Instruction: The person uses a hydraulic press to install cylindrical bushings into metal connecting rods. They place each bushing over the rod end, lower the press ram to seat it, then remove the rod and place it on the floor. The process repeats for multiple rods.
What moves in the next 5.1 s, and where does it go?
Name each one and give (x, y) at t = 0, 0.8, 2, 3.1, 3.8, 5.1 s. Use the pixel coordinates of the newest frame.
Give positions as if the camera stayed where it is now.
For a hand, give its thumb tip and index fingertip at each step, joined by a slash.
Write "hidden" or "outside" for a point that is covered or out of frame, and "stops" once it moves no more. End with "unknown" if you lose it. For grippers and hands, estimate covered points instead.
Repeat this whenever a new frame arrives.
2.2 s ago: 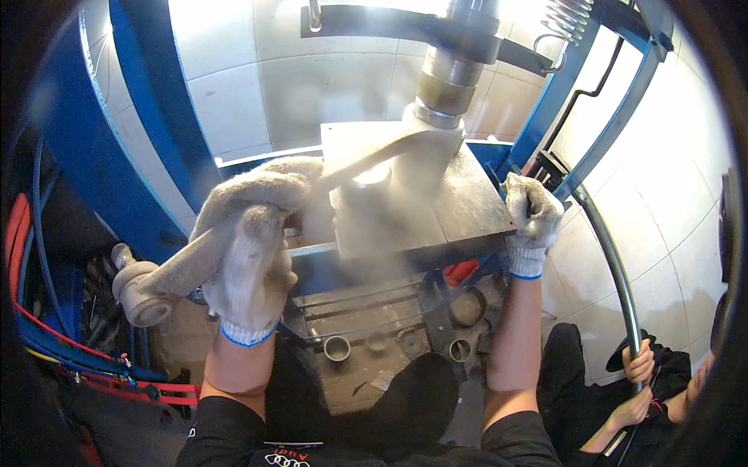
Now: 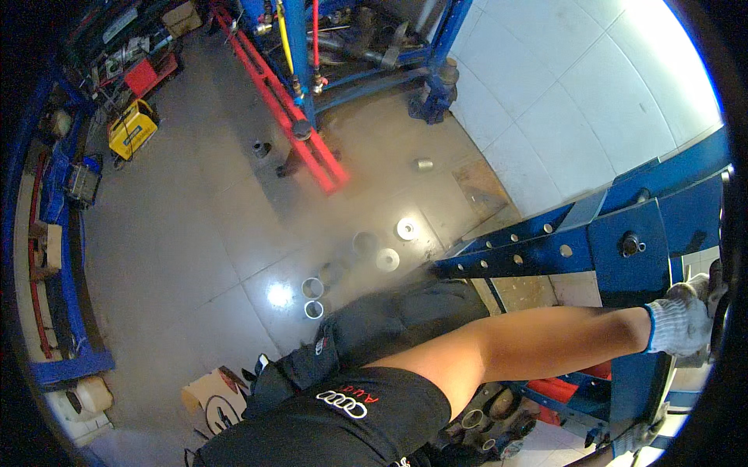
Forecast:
metal connecting rod with ring end: hidden (685, 309) (709, 328) (697, 310) (700, 289) (683, 294)
hollow steel support sleeve: (678, 353) (678, 353) (678, 353) (678, 353) (667, 357) (681, 380)
round metal press disc: hidden hidden hidden hidden (685, 345) (694, 357)
right hand: (659, 411)/(663, 406) (650, 406)/(655, 402) (655, 401)/(654, 402) (662, 397)/(653, 404) (685, 340)/(687, 332) (683, 370)/(691, 377)

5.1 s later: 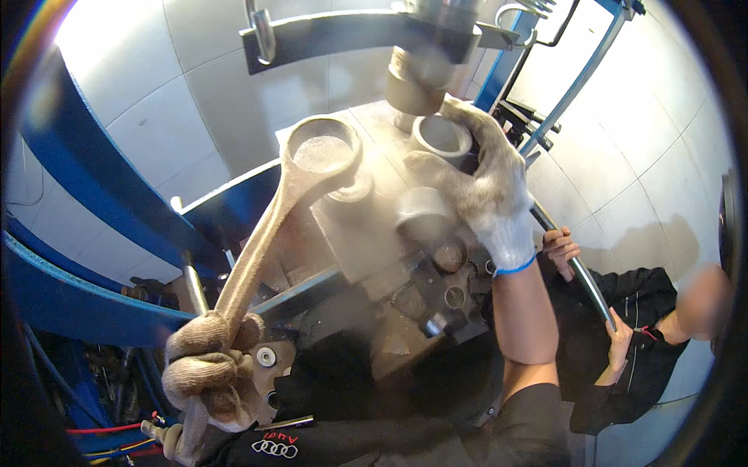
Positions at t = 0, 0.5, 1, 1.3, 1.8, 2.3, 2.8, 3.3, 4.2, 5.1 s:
metal connecting rod with ring end: (240, 292) (241, 283) (260, 294) (282, 306) (291, 309) (289, 315) (318, 336) (387, 331) (466, 292) (467, 301)
cylindrical metal and rubber bushing: (423, 216) (414, 232) (516, 183) (503, 173) (516, 207) (474, 148) (461, 137) (461, 137) hidden hidden
cylindrical metal and rubber bushing: hidden hidden hidden hidden hidden hidden hidden hidden (460, 392) (474, 406)
left hand: (234, 379)/(217, 360) (231, 383)/(216, 374) (237, 416)/(223, 394) (261, 412)/(246, 399) (261, 427)/(245, 396) (266, 418)/(248, 392) (269, 430)/(272, 427) (352, 394)/(358, 386) (462, 313)/(452, 300) (464, 314)/(458, 304)
right hand: (419, 156)/(451, 111) (399, 236)/(403, 177) (506, 183)/(511, 153) (511, 165)/(502, 147) (546, 180)/(505, 175) (467, 145)/(452, 128) (498, 236)/(495, 185) (464, 319)/(462, 302) (439, 407)/(450, 410) (468, 402)/(478, 404)

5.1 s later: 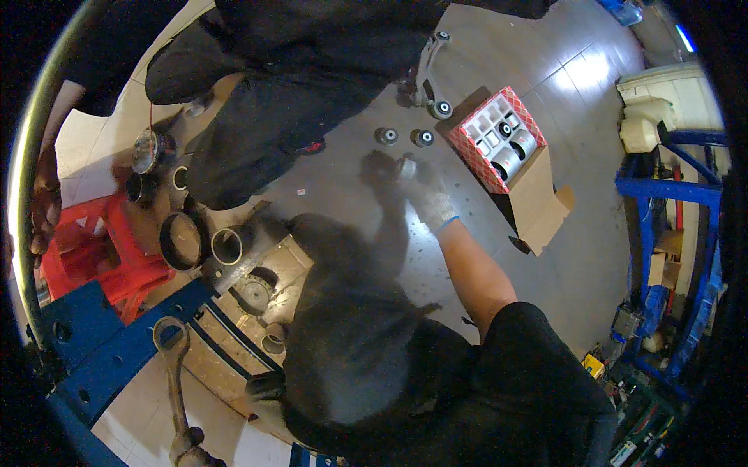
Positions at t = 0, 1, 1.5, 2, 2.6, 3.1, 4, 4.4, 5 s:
metal connecting rod with ring end: (180, 420) (184, 397) (189, 395) (186, 393) (194, 402) (193, 427) (208, 442) (214, 437) (219, 438)
cylindrical metal and rubber bushing: (423, 138) (423, 138) (431, 143) (430, 156) (380, 190) (274, 228) (296, 225) (304, 224) (311, 200)
left hand: (197, 453)/(190, 436) (199, 423)/(190, 408) (199, 433)/(190, 419) (195, 431)/(190, 416) (194, 429)/(203, 422) (202, 444)/(206, 446) outside/(222, 465) outside/(226, 460) outside/(239, 461)
right hand: (397, 185)/(405, 161) (410, 169)/(421, 156) (418, 145)/(425, 133) (423, 169)/(425, 149) (401, 162)/(362, 174) (287, 242)/(284, 235) (285, 309)/(280, 303) (295, 234)/(300, 210) (315, 211)/(308, 199)

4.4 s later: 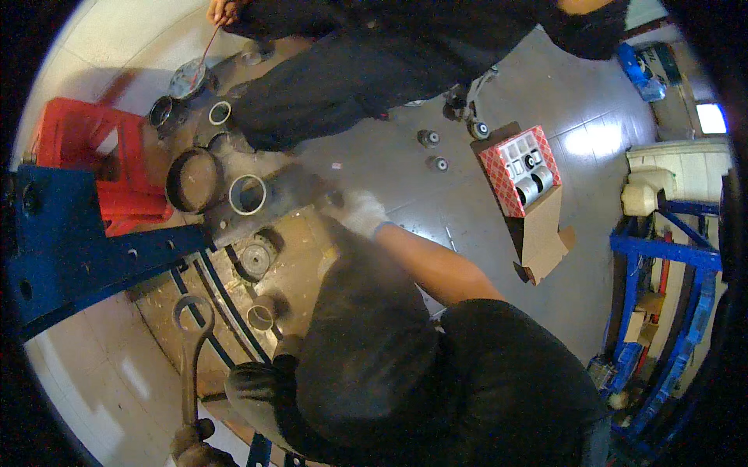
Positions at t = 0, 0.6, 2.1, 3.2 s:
metal connecting rod with ring end: (189, 409) (197, 411) hidden outside
cylindrical metal and rubber bushing: (335, 201) (343, 184) hidden hidden
left hand: outside/(199, 442) (216, 459)/(217, 446) outside outside
right hand: (322, 209)/(331, 188) (343, 196)/(337, 183) (423, 175)/(430, 164) unknown

